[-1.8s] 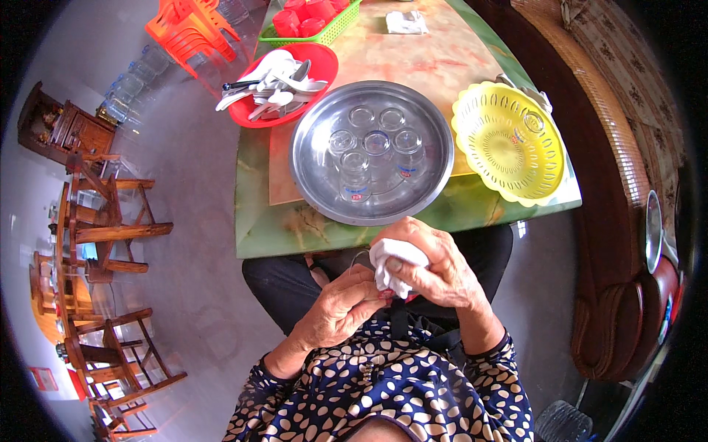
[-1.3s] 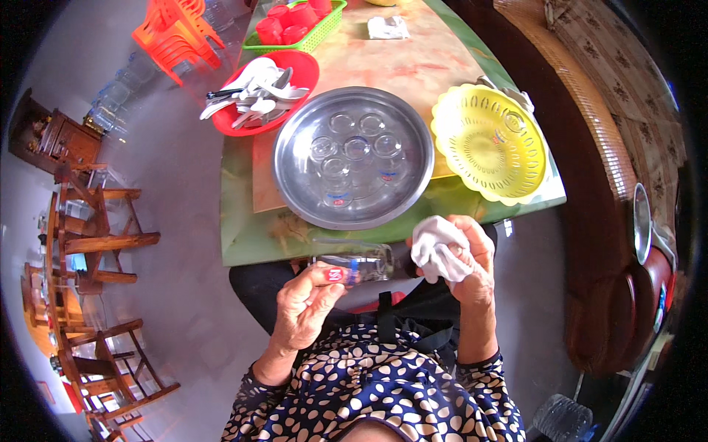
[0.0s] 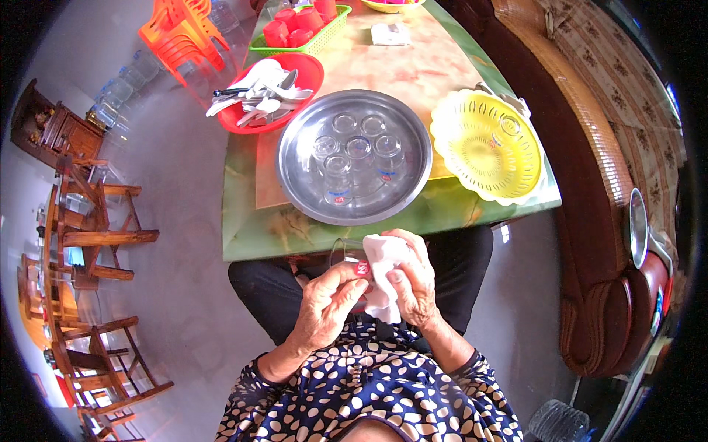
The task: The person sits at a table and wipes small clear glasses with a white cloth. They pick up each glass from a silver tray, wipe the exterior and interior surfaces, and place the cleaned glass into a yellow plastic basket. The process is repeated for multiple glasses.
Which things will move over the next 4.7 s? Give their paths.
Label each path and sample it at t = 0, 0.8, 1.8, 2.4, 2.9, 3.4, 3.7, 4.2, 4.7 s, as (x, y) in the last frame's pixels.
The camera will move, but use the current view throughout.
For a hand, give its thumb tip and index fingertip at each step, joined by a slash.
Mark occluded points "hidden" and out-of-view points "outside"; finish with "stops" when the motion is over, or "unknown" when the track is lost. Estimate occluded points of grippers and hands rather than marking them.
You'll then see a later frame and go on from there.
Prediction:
small clear glass: (354, 263) (366, 275) (362, 269) (358, 271) (368, 277) (351, 270) (365, 281) (372, 272) (385, 285)
white cloth: (384, 272) (398, 280) (400, 256) (378, 273) (399, 280) (377, 279) (403, 288) (407, 277) (406, 286)
left hand: (362, 283)/(368, 269) (374, 298)/(378, 287) (368, 292)/(367, 283) (365, 296)/(366, 286) (372, 303)/(376, 292) (362, 297)/(365, 286) (366, 308)/(370, 297) (365, 297)/(374, 274) (373, 310)/(382, 303)
right hand: (385, 273)/(382, 251) (384, 276)/(394, 251) (421, 245)/(414, 229) (373, 299)/(372, 274) (379, 249)/(367, 247) (376, 279)/(364, 257) (390, 259)/(375, 255) (392, 291)/(395, 265) (395, 268)/(379, 253)

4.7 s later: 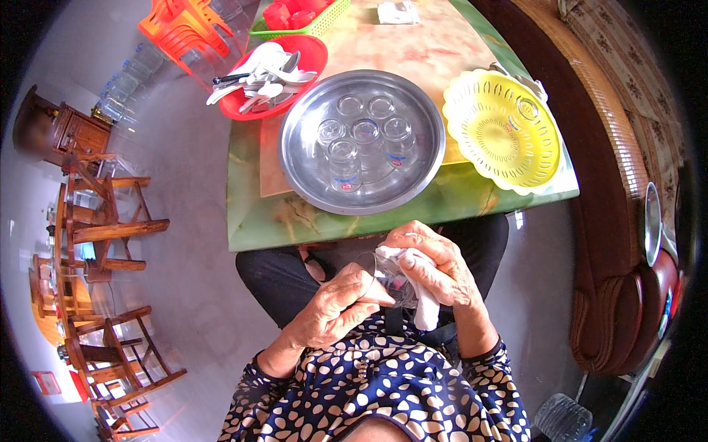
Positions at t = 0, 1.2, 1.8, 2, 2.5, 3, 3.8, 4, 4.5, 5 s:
small clear glass: (394, 281) (402, 292) (355, 239) (357, 252) (369, 264) (367, 268) (353, 195) (360, 198) (353, 193) (350, 193)
white cloth: (416, 283) (429, 283) (424, 272) (397, 263) (407, 274) (410, 279) (367, 234) (354, 245) (373, 231) (360, 243)
left hand: (380, 307)/(390, 300) (373, 316)/(385, 307) (342, 269)/(352, 260) (363, 282)/(367, 268) (374, 295)/(380, 282) (365, 296)/(371, 284) (334, 243)/(360, 215) (323, 238)/(353, 218) (312, 240)/(340, 207) (310, 239)/(339, 213)
right hand: (404, 263)/(387, 247) (407, 262)/(380, 254) (433, 261)/(430, 235) (390, 271)/(395, 236) (400, 243)/(392, 230) (405, 246)/(389, 241) (365, 242)/(376, 198) (353, 256)/(347, 230) (375, 222)/(386, 195) (368, 238)/(380, 207)

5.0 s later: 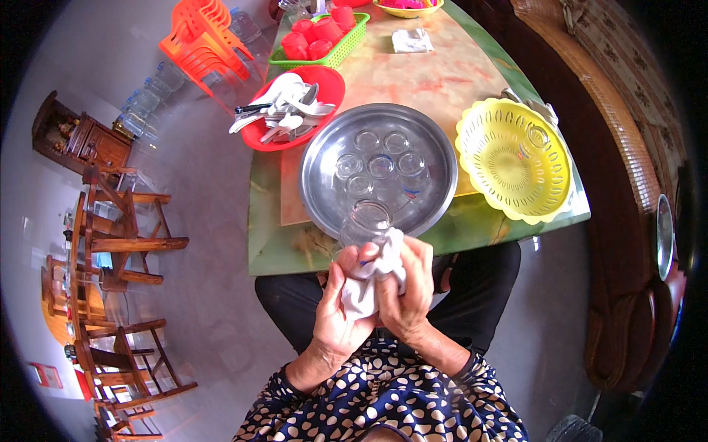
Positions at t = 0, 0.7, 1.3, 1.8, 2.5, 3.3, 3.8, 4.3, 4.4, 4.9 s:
small clear glass: (365, 227) (364, 238) (370, 264) (372, 266) (371, 260) (397, 312) (407, 312) (389, 247) (387, 239) (370, 243)
white cloth: (374, 274) (372, 283) (400, 280) (408, 282) (400, 273) (411, 315) (426, 299) (406, 286) (397, 289) (407, 271)
left hand: (328, 269)/(354, 245) (327, 266)/(352, 264) (328, 273)/(362, 279) (339, 274)/(366, 283) (352, 278)/(374, 273) (391, 322)/(401, 313) (377, 322)/(392, 324) (375, 288)/(396, 268) (378, 285)/(394, 262) (346, 279)/(373, 253)
right hand: (382, 269)/(393, 241) (375, 286)/(387, 258) (401, 290)/(409, 250) (400, 293)/(411, 269) (396, 280)/(398, 265) (398, 310)/(380, 278) (421, 285)/(396, 285) (399, 270)/(386, 251) (403, 265)/(386, 254) (411, 274)/(416, 246)

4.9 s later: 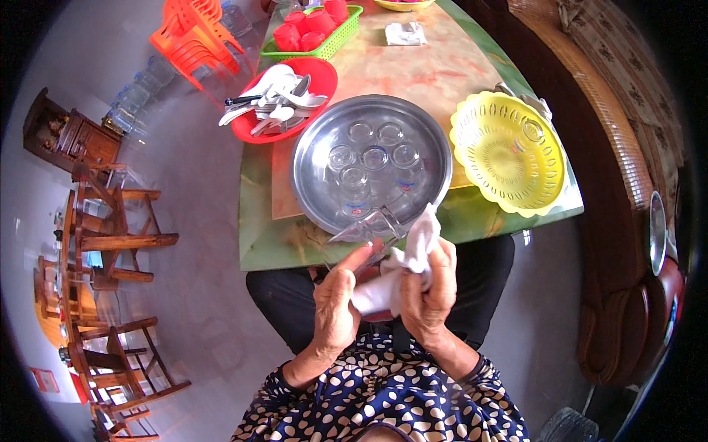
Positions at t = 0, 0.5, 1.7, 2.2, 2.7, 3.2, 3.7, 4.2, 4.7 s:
small clear glass: (366, 236) (361, 236) (392, 195) (386, 194) (383, 189) stops
small clear glass: (528, 135) (528, 135) (528, 135) (528, 135) (528, 135) (528, 135) (528, 135) (524, 140) (517, 209)
white cloth: (403, 265) (340, 268) (364, 275) (364, 266) (362, 273) (393, 290) (437, 271) (471, 245) (445, 283)
left hand: (342, 273)/(368, 247) (319, 265)/(357, 243) (374, 264)/(362, 236) (376, 255)/(363, 229) (373, 262)/(360, 232) (393, 265)/(395, 261) (450, 260)/(451, 237) (478, 240)/(486, 207) (452, 258)/(450, 232)
right hand: (406, 268)/(412, 239) (354, 296)/(341, 276) (397, 214)/(417, 171) (386, 214)/(410, 179) (386, 214)/(405, 178) (414, 267)/(424, 236) (530, 168)/(551, 144) (516, 158)/(528, 130) (518, 234)/(520, 188)

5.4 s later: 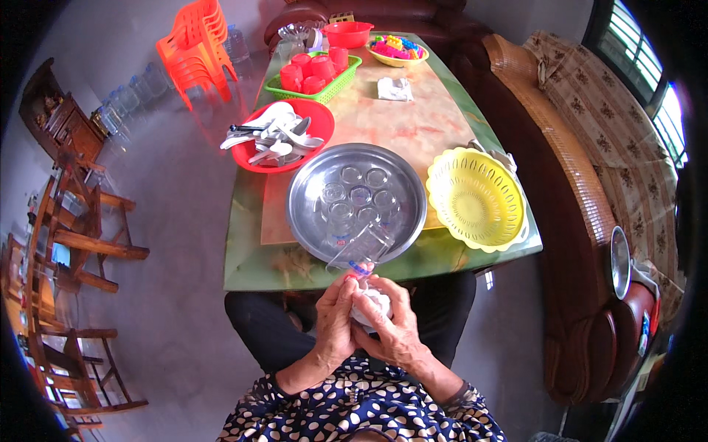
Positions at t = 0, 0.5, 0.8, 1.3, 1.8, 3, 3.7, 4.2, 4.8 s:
small clear glass: (362, 251) (376, 269) (368, 276) (371, 291) (400, 315) (387, 308) (409, 333) (371, 294) (391, 298)
white cloth: (372, 306) (372, 296) (391, 272) (379, 291) (402, 299) (398, 317) (397, 309) (393, 312) (426, 284)
left hand: (348, 282)/(361, 267) (361, 294)/(371, 282) (374, 302)/(381, 294) (371, 300)/(376, 295) (394, 331)/(398, 323) (396, 337)/(403, 323) (396, 362)/(405, 352) (379, 324)/(383, 319) (386, 326)/(396, 313)
right hand: (360, 325)/(361, 297) (374, 309)/(375, 289) (392, 279)/(394, 258) (377, 323)/(379, 282) (398, 278)/(401, 276) (394, 324)/(401, 292) (402, 301)/(385, 304) (389, 322)/(397, 294) (422, 292)/(427, 271)

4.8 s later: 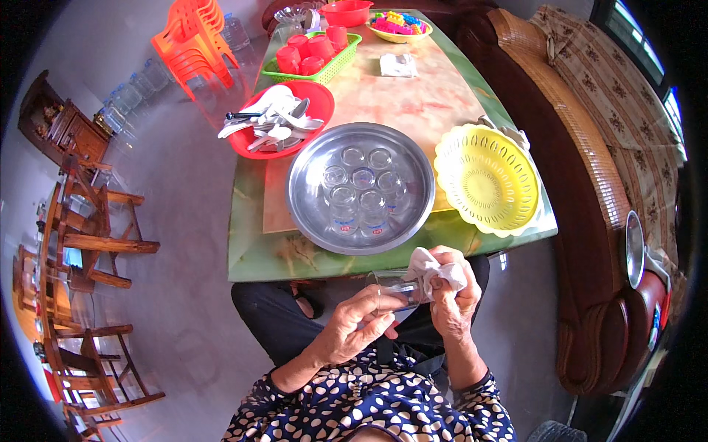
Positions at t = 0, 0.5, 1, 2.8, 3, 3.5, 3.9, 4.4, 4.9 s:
small clear glass: (395, 290) (381, 285) (371, 291) (410, 319) (383, 291) (381, 293) (379, 272) (358, 277) (359, 281)
white cloth: (434, 273) (404, 293) (379, 304) (408, 292) (427, 291) (430, 279) (428, 282) (393, 297) (390, 300)
left hand: (391, 318)/(402, 305) (382, 311)/(390, 305) (388, 319)/(394, 303) (391, 336)/(398, 332) (377, 316)/(382, 313) (385, 320)/(389, 310) (371, 298)/(358, 259) (361, 298)/(341, 240) (369, 303)/(344, 243)
right hand: (430, 281)/(435, 258) (400, 302)/(400, 270) (385, 318)/(375, 289) (415, 300)/(395, 280) (430, 303)/(418, 271) (423, 274)/(417, 269) (410, 292)/(416, 265) (372, 299)/(381, 276) (369, 308)/(368, 279)

